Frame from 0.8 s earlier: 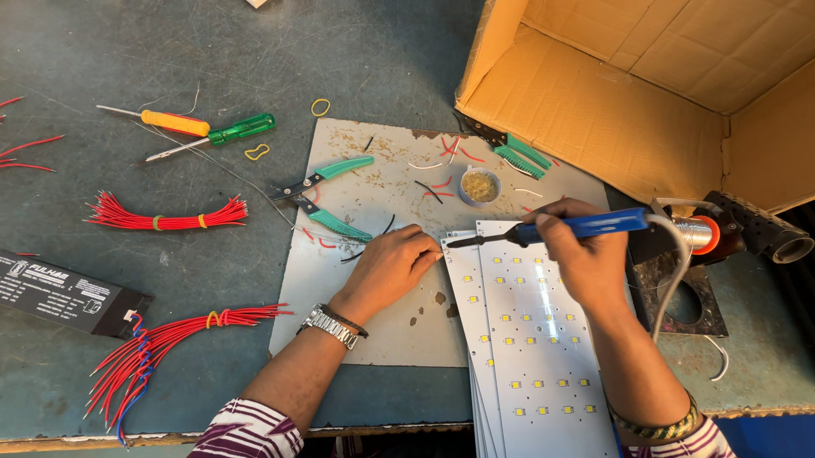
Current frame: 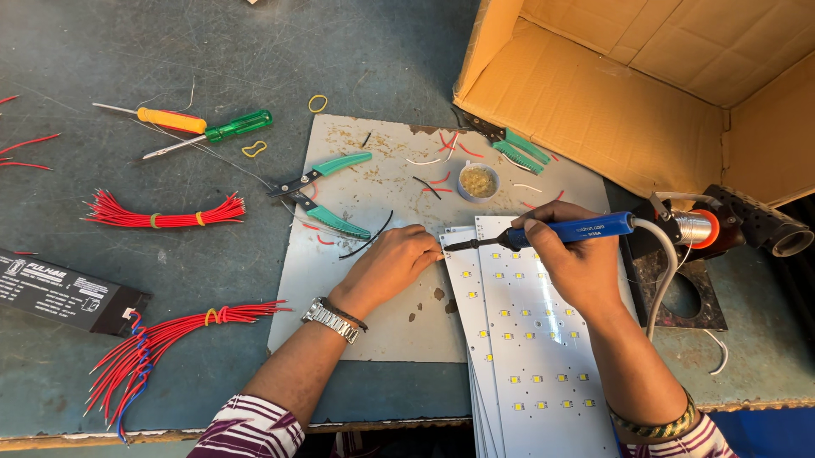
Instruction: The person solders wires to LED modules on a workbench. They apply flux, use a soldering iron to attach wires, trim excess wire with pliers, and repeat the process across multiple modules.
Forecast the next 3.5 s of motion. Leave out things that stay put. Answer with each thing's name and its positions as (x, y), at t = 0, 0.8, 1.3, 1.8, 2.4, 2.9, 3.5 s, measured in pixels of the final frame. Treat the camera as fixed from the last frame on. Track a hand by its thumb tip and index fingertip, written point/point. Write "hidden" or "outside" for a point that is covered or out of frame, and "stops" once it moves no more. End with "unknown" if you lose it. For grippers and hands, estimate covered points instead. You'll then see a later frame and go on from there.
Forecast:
blue soldering iron: (541, 234) (444, 243) (452, 247) (537, 228) (540, 233) stops
thin silver solder wire: (285, 206) hidden hidden hidden (289, 241) stops
left hand: (439, 256)/(434, 253) (430, 262)/(426, 264) (428, 258)/(421, 261) (401, 280)/(395, 273) (420, 280)/(414, 278) stops
right hand: (531, 223)/(524, 225) (446, 295)/(446, 272) (449, 295)/(452, 275) (525, 239)/(520, 213) (535, 220)/(527, 225) (531, 225)/(525, 228) (534, 226)/(530, 231)

